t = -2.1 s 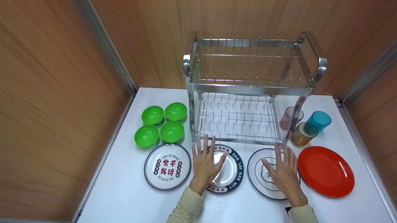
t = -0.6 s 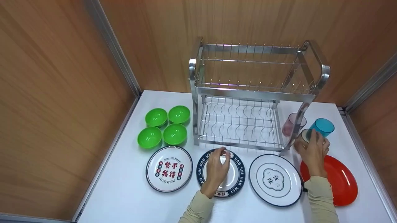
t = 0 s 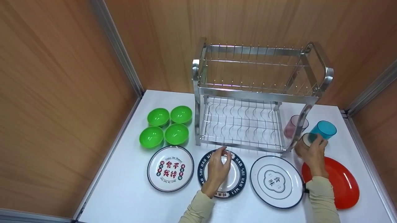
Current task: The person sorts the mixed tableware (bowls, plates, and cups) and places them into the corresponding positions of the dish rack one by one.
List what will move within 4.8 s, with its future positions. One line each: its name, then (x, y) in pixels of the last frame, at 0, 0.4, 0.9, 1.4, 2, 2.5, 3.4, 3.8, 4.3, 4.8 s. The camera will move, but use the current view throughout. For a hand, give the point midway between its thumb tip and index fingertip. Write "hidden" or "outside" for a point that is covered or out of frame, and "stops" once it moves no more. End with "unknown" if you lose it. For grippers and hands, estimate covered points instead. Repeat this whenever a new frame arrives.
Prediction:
amber translucent cup: (306, 144) (312, 144) (316, 148) (312, 155) (294, 157) (283, 155) (267, 153) (264, 153) (260, 147) (254, 140)
left hand: (225, 150) (226, 150) (228, 151) (229, 151) (237, 152) (245, 154) (262, 156) (260, 153) (255, 143) (258, 137)
right hand: (304, 137) (312, 138) (319, 144) (310, 147) (290, 148) (278, 147) (262, 146) (268, 143) (266, 146) (259, 146)

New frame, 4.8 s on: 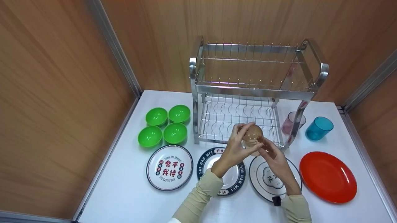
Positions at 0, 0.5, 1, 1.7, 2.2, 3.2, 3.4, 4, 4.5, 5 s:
amber translucent cup: (252, 137) (251, 128) (238, 111) (227, 104) (221, 101) (217, 100) stops
left hand: (256, 134) (253, 125) (239, 108) (228, 101) (221, 96) unknown
right hand: (257, 143) (258, 142) (267, 144) (303, 135) (324, 130) unknown

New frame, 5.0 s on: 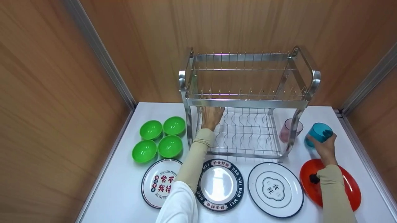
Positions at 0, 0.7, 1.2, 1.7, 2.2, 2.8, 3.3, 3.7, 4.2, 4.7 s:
blue translucent cup: (319, 134) (322, 138) (321, 144) (318, 150) (295, 154) (273, 155) (268, 155) (269, 155) (268, 154) (264, 154)
left hand: (218, 100) (224, 108) (232, 116) (241, 128) (253, 145) (263, 158) (263, 157) (264, 157) (260, 150) (264, 146)
right hand: (318, 133) (321, 135) (319, 140) (317, 146) (292, 150) (270, 152) (265, 152) (270, 150) (276, 152) (265, 158)

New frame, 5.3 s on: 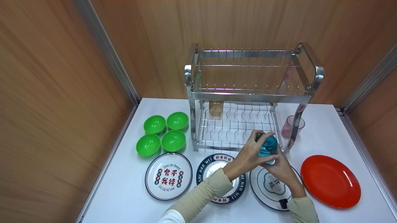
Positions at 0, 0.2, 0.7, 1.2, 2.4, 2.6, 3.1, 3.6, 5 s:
blue translucent cup: (267, 147) (267, 146) (267, 145) (267, 142) (247, 120) (246, 117) (244, 112) stops
left hand: (274, 144) (273, 144) (273, 142) (271, 138) (250, 117) (248, 115) (245, 109) (244, 109) (239, 106)
right hand: (260, 149) (260, 149) (261, 147) (263, 147) (286, 149) (293, 146) (299, 142) (301, 138) (295, 130)

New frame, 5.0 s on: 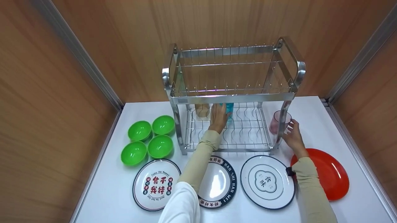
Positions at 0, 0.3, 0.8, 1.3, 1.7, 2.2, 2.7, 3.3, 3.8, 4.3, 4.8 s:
pink translucent cup: (280, 123) (279, 122) (279, 122) (280, 123) (283, 125) (291, 130) (297, 134) (301, 139) (301, 143) (296, 150) (275, 153)
left hand: (225, 105) (225, 108) (224, 103) (225, 104) (227, 103) (229, 106) (232, 113) (238, 123) (239, 131) (242, 137) (254, 149)
right hand: (283, 125) (282, 123) (282, 120) (279, 120) (282, 121) (286, 124) (293, 129) (297, 134) (297, 139) (292, 145) (272, 149)

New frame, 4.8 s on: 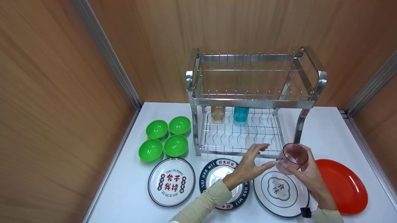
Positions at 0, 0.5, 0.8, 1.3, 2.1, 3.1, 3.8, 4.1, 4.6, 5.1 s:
pink translucent cup: (292, 159) (281, 159) (277, 157) (272, 157) (271, 156) (272, 149) (271, 140) (267, 134) (263, 125) (262, 117)
left hand: (269, 154) (276, 163) (273, 159) (269, 159) (264, 152) (276, 146) (275, 139) (270, 131) (267, 122) (266, 114)
right hand: (287, 156) (278, 157) (273, 155) (273, 153) (272, 157) (267, 154) (277, 157) (280, 159) (287, 164) (297, 167)

